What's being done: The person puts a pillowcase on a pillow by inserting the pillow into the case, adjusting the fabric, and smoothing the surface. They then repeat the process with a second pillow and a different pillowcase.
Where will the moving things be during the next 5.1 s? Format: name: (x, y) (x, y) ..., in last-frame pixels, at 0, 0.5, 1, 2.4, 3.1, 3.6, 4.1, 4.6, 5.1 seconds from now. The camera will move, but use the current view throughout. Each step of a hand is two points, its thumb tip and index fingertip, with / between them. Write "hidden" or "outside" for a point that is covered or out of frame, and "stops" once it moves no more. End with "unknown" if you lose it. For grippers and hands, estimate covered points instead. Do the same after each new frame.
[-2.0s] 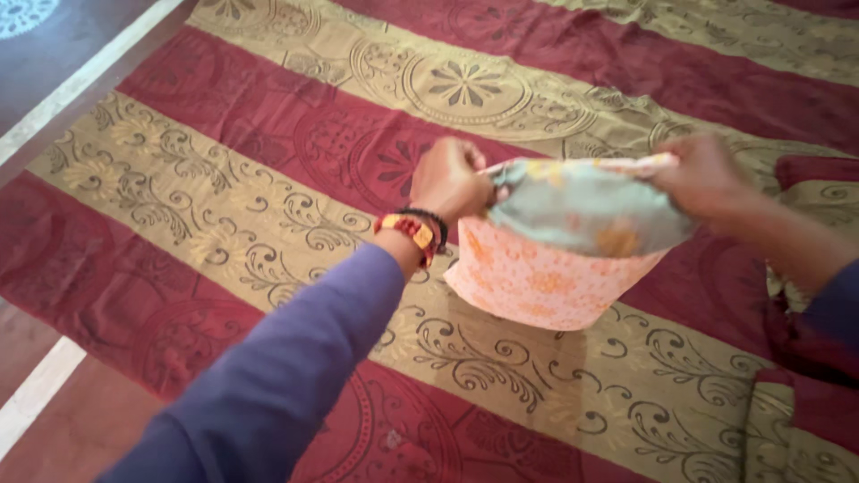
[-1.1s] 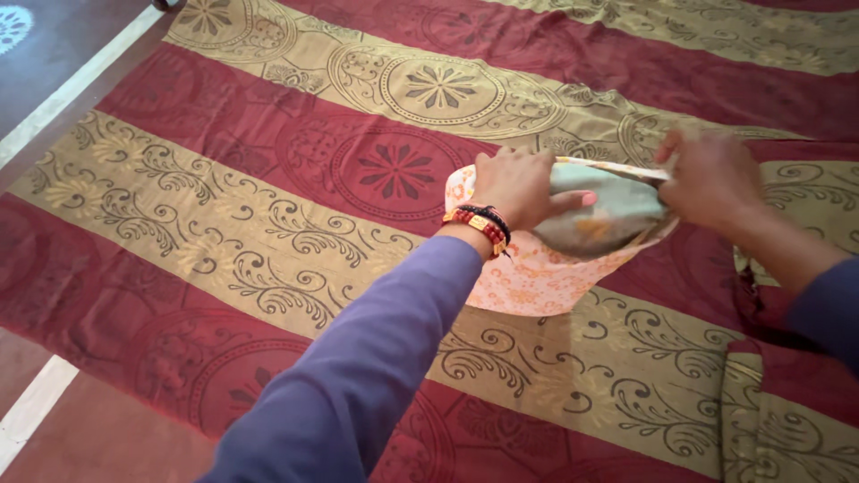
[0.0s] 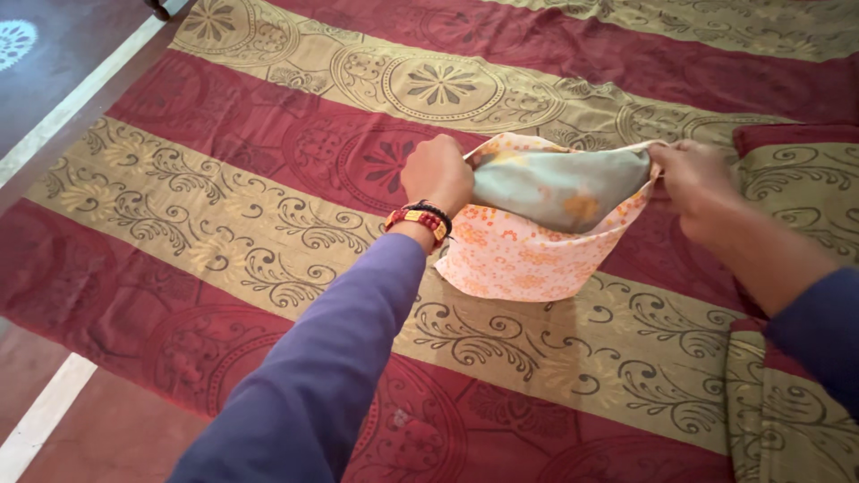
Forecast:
pillow in white and orange floral pillowcase: (544, 225) (549, 219) (561, 149) (522, 217) (525, 216) (523, 214) (527, 213) (536, 216) (536, 212)
left hand: (472, 159)/(456, 163) (457, 140)/(450, 143) (470, 86)/(478, 88) (479, 260)/(463, 274) (523, 188)/(514, 165) (521, 195)/(492, 168) (505, 211)/(479, 191) (533, 200)/(509, 176) (543, 202)/(531, 173)
right hand: (649, 150)/(646, 156) (658, 139)/(661, 151) (681, 91)/(673, 99) (561, 276)/(576, 280) (525, 190)/(538, 160) (537, 190)/(566, 166) (563, 223)/(590, 210) (560, 201)/(591, 175) (550, 208)/(577, 184)

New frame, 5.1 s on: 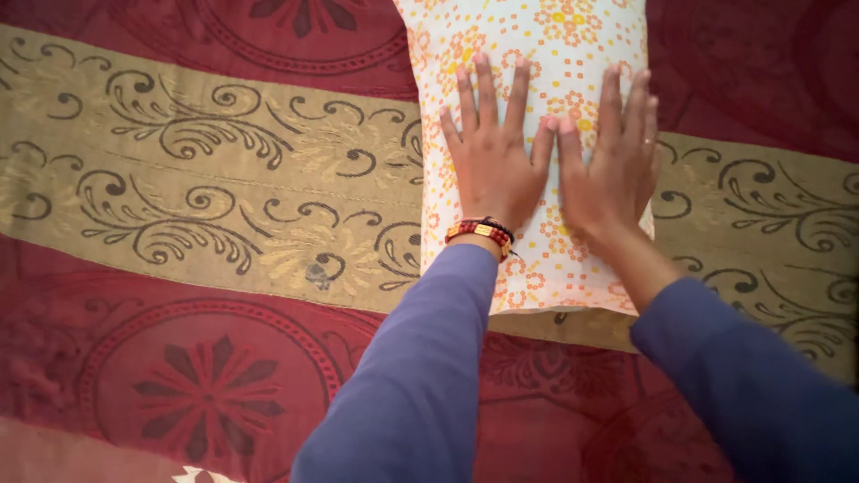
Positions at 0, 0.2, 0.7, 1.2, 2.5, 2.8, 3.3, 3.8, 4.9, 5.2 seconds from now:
pillow in white and orange floral pillowcase: (537, 141) (542, 138) (537, 124) (553, 130) (557, 128) (562, 100) (562, 83) (575, 63) (264, 72) (240, 65)
left hand: (551, 121)/(523, 61) (548, 136)/(511, 76) (549, 211)/(530, 135) (442, 13)/(400, 23) outside outside (572, 21)/outside (525, 66)/(442, 60) (272, 48)/(201, 57) (310, 44)/outside
right hand: (564, 127)/(615, 68) (587, 169)/(641, 118) (578, 225)/(649, 169) (622, 6)/outside outside outside outside (640, 25)/(696, 19) (355, 39)/(411, 3) (327, 44)/outside

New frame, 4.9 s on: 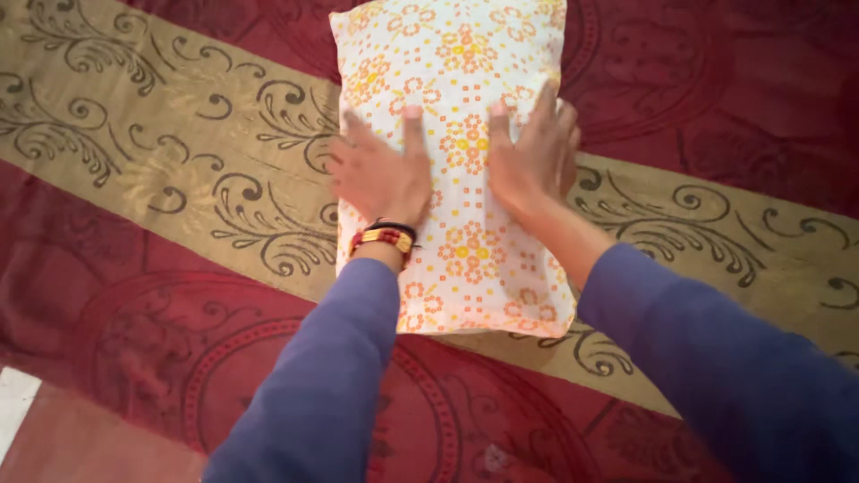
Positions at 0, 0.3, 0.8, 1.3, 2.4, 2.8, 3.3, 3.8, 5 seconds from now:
pillow in white and orange floral pillowcase: (454, 161) (437, 161) (446, 161) (422, 169) stops
left hand: (416, 114)/(345, 113) (449, 113)/(397, 66) (455, 111)/(402, 67) (646, 167)/(588, 113) outside outside outside outside (820, 112)/(731, 105)
right hand: (491, 112)/(545, 83) (460, 112)/(496, 56) (474, 125)/(513, 64) (652, 160)/(719, 96) outside outside outside outside outside

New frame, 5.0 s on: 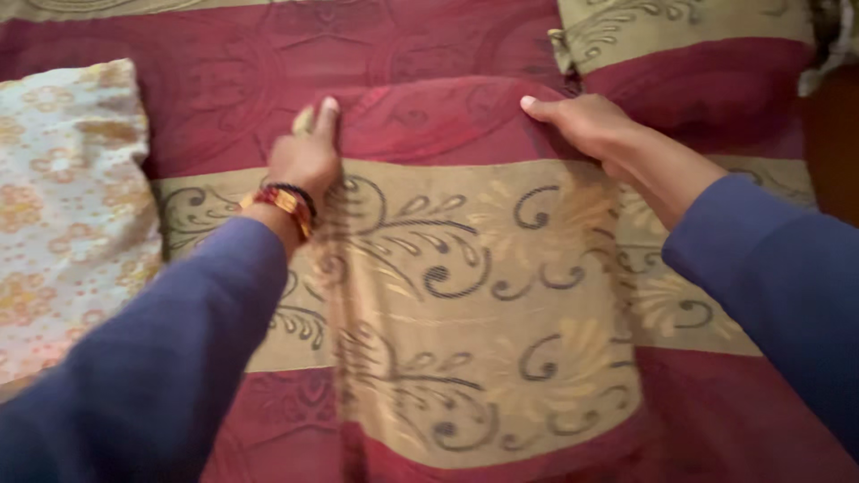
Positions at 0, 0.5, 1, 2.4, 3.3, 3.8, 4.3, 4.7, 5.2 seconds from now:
purple pillow in maroon and gold striped pillowcase: (481, 288) (423, 306) (398, 297) (386, 291) (387, 295) (405, 297) (399, 294) (407, 273) (410, 263)
left hand: (330, 103)/(308, 111) (285, 152)/(242, 165) (325, 155)/(309, 151) (313, 153)/(305, 146) (300, 151)/(300, 153) (308, 146)/(310, 136) (303, 190)/(289, 170) (356, 152)/(332, 121) (314, 149)/(255, 138)
right hand: (526, 102)/(550, 120) (429, 137)/(465, 110) (391, 135)/(406, 134) (387, 116)/(397, 118) (397, 119)/(402, 125) (405, 101)/(399, 99) (391, 186)/(397, 165) (377, 151)/(378, 96) (408, 127)/(476, 108)

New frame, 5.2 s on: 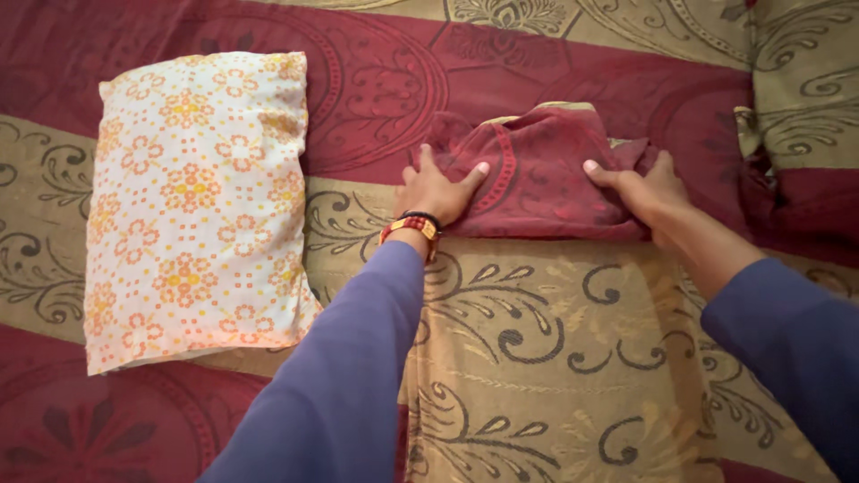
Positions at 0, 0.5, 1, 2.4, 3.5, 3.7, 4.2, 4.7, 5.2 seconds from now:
purple pillow in maroon and gold striped pillowcase: (553, 309) (578, 305) hidden outside outside (660, 476) (638, 402) (563, 420) (596, 388)
left hand: (487, 170)/(418, 143) (487, 154)/(447, 157) unknown
right hand: (591, 167)/(657, 159) (646, 150)/(677, 155) unknown

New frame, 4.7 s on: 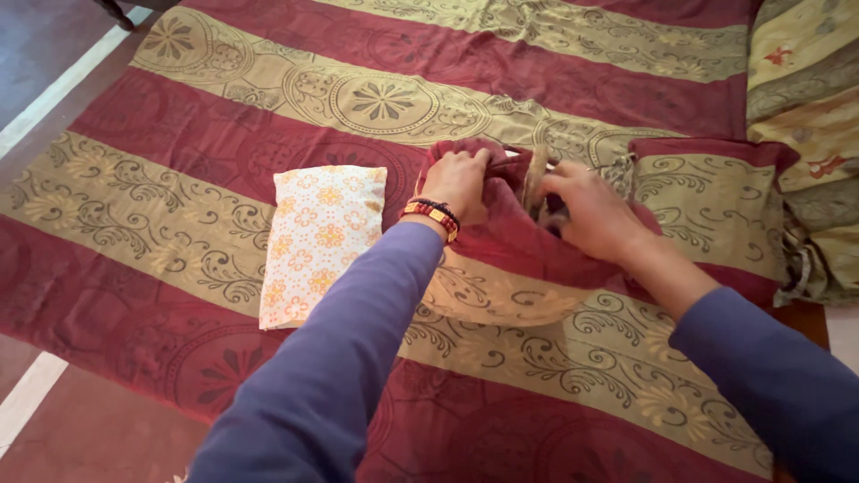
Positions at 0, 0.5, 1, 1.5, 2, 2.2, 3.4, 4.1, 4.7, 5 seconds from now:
purple pillow in maroon and gold striped pillowcase: (517, 244) (528, 251) (517, 247) (511, 252) (530, 268) (525, 268) (518, 264) (528, 258) stops
left hand: (476, 200)/(480, 165) (483, 213)/(482, 175) (521, 214)/(475, 166) (620, 208)/(605, 206) (550, 222)/(518, 191) (485, 249)/(455, 196) (466, 220)/(447, 202) (480, 188)/(475, 184) (493, 199)/(460, 175) (489, 214)/(449, 180)
right hand: (554, 222)/(543, 205) (613, 238)/(623, 223) (582, 238)/(580, 201) (574, 254)/(570, 226) (561, 251)/(581, 216) (561, 262)/(571, 212) (609, 245)/(610, 210) (608, 236)/(616, 221) (587, 234)/(614, 243) (587, 237)/(626, 192)

